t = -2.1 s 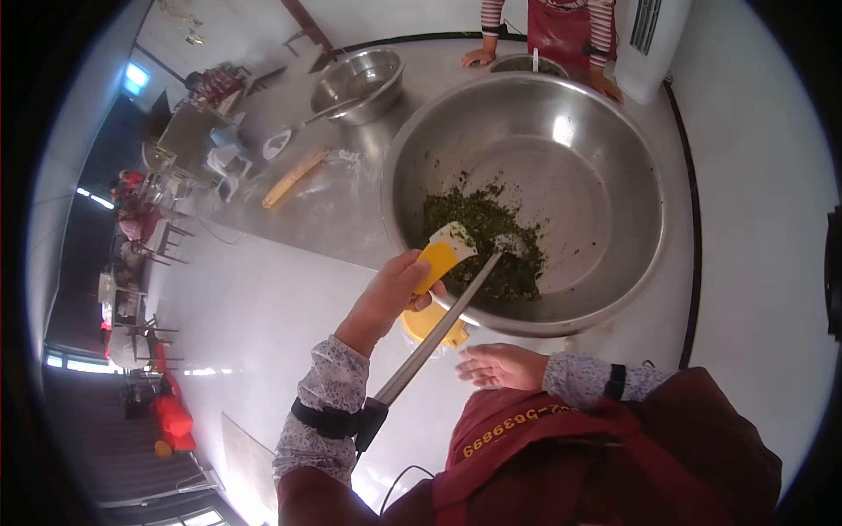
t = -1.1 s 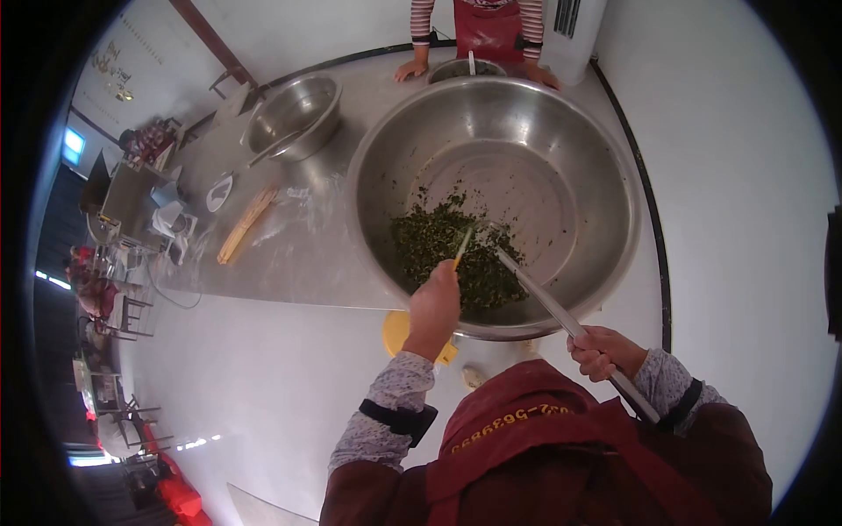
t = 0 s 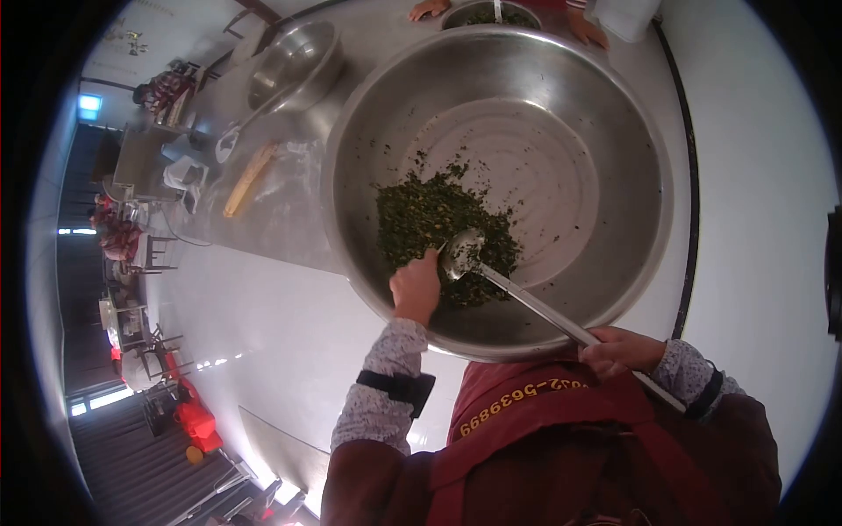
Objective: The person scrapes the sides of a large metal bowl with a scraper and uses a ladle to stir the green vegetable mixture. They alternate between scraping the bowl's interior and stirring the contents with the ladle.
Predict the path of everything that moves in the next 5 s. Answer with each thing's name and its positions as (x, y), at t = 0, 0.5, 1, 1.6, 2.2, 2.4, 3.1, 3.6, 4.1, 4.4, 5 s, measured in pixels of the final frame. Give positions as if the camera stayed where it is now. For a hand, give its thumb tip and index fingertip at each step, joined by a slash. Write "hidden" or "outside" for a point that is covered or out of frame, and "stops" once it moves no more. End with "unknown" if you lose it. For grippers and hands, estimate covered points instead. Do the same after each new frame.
yellow and white scraper: (438, 252) (473, 274) (431, 252) (414, 260) (422, 261) (392, 244) (438, 245) (419, 237) (417, 256) (404, 246) (407, 247)
long steel ladle: (533, 302) (541, 303) (535, 310) (528, 300) (513, 297) (520, 302) (537, 304) (527, 316) (533, 315) (533, 317) (551, 313)
left hand: (427, 268)/(429, 259) (458, 296)/(458, 285) (422, 272)/(417, 273) (396, 259)/(398, 270) (411, 259)/(405, 259) (385, 242)/(379, 243) (423, 235)/(420, 240) (401, 232)/(398, 241) (405, 253)/(401, 258) (392, 244)/(390, 253) (393, 247)/(399, 257)
right hand: (586, 356)/(576, 350) (589, 349)/(588, 351) (589, 355)/(587, 361) (588, 354)/(590, 351) (573, 349)/(569, 343) (584, 351)/(584, 345) (610, 357)/(612, 342) (615, 346)/(617, 328) (618, 343)/(623, 327) (615, 342)/(622, 330) (616, 354)/(628, 350)

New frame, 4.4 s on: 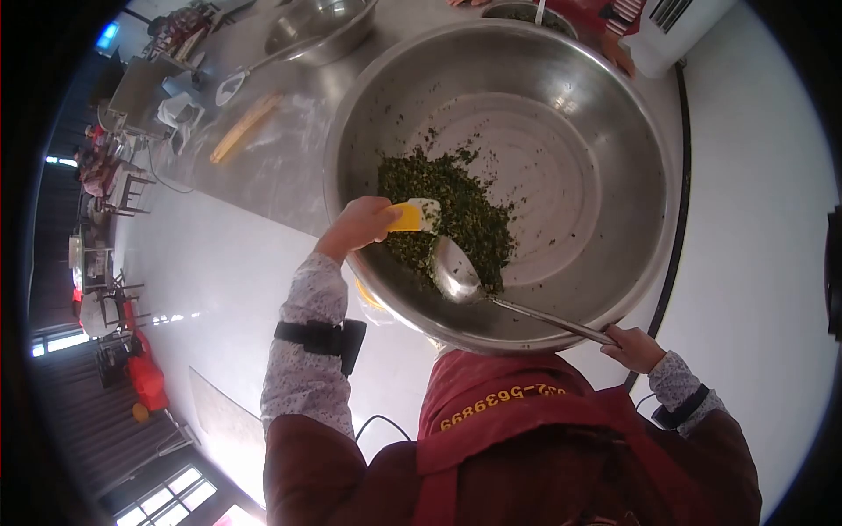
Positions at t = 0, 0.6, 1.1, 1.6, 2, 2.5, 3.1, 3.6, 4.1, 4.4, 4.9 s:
yellow and white scraper: (409, 216) (415, 216) (414, 228) (425, 246) (431, 261) (387, 239) (431, 225) (443, 199) (455, 220) (443, 194) (416, 205)
long steel ladle: (529, 312) (545, 311) (542, 314) (538, 315) (537, 307) (534, 291) (537, 288) (531, 288) (529, 290) (522, 278) (513, 281)
left hand: (398, 211)/(391, 221) (402, 213)/(404, 225) (405, 223)/(397, 235) (413, 236)/(403, 250) (420, 256)/(407, 261) (379, 241)/(370, 238) (419, 239)/(415, 232) (432, 216)/(429, 213) (427, 225)/(442, 219) (417, 215)/(423, 205) (402, 220)/(406, 217)
right hand: (603, 350)/(609, 339) (601, 361)/(610, 360) (597, 361)/(607, 356) (585, 371)/(592, 368) (578, 374)/(585, 374) (569, 379)/(577, 383) (569, 372)/(571, 380) (571, 374)/(574, 378) (573, 365)/(576, 362) (564, 361)/(569, 360) (557, 357)/(555, 353)

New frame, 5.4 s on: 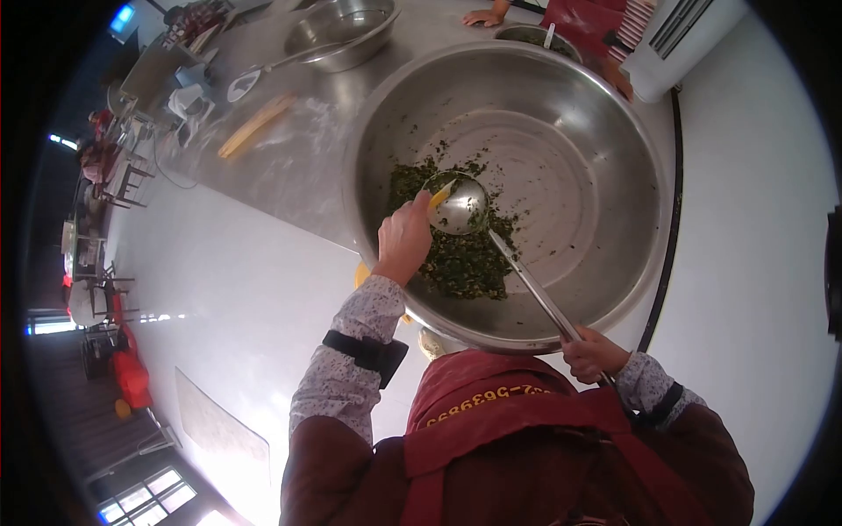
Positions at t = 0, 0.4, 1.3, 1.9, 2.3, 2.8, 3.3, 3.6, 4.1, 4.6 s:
yellow and white scraper: (441, 196) (451, 238) (443, 239) (445, 245) (427, 243) (407, 233) (398, 229) (442, 216) (435, 237) (428, 215)
long steel ladle: (526, 279) (528, 281) (528, 274) (516, 278) (532, 250) (523, 267) (544, 252) (539, 272) (554, 254) (539, 275)
left hand: (423, 216)/(428, 204) (422, 236)/(437, 230) (437, 246)/(433, 246) (430, 255)/(425, 253) (416, 246)/(421, 248) (391, 238)/(398, 244) (386, 242)/(388, 236) (437, 239)/(433, 209) (423, 262)/(428, 242) (416, 223)/(420, 229)
right hand: (567, 350)/(570, 349) (567, 350)/(573, 350) (557, 335)/(564, 327) (559, 339)/(566, 328) (578, 335)/(586, 324) (581, 341)/(590, 328) (589, 340)/(592, 333) (579, 345)/(577, 357) (590, 335)/(586, 351) (583, 354)/(580, 371)

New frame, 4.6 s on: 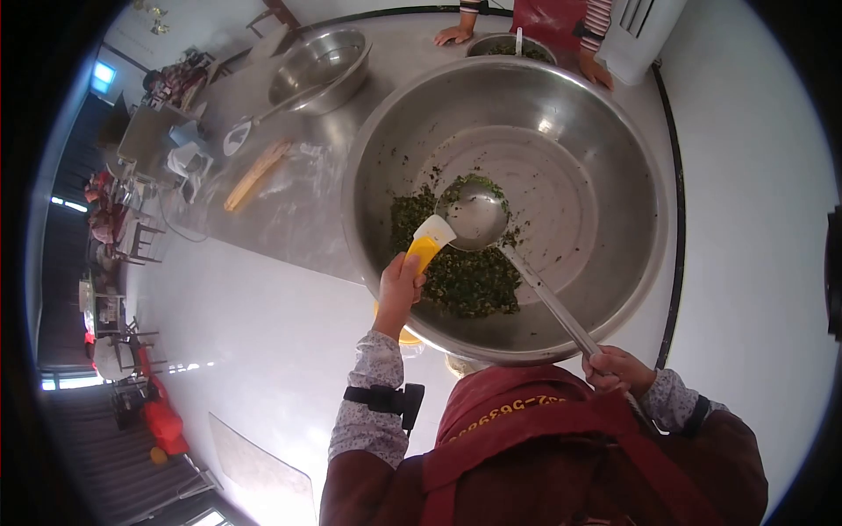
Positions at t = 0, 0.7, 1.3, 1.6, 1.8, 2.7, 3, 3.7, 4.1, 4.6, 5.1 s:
yellow and white scraper: (426, 246) (414, 221) (371, 233) (436, 226) (449, 256) (448, 236) (453, 234) (402, 303) stops
long steel ladle: (539, 287) (538, 281) (535, 279) (537, 271) (532, 273) (537, 278) (537, 274) (538, 213) (485, 223) (509, 296) (546, 236)
left hand: (416, 255)/(421, 260) (404, 233)/(414, 241) (372, 240)/(384, 246) (426, 258)/(425, 229) (437, 282)/(443, 257) (434, 259)/(435, 271) (436, 262)/(434, 272) (397, 323)/(409, 335) (395, 320)/(405, 331) stops
right hand: (593, 357)/(593, 374) (598, 355)/(596, 374) (599, 354)/(597, 374) (592, 342)/(590, 362) (587, 346)/(585, 365) (585, 356)/(587, 370) (582, 346)/(583, 364) (560, 246)/(555, 237) (514, 249)/(510, 225) (561, 340)/(551, 306) (570, 276)/(571, 250)

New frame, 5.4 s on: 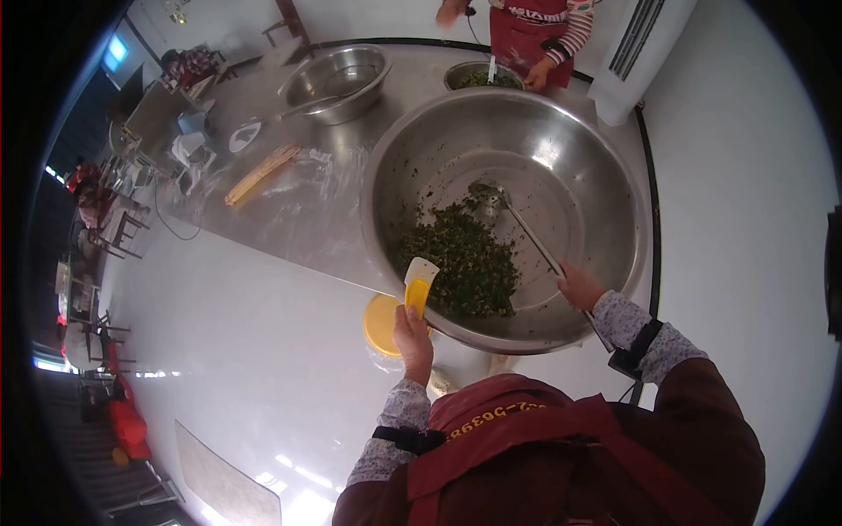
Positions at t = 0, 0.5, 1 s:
long steel ladle: (538, 245) (530, 281) (496, 314)
chopped green vegetable mixture: (459, 262) (455, 266) (442, 265)
right hand: (556, 281)/(561, 271) (549, 316)/(557, 311) (505, 349)/(518, 347)

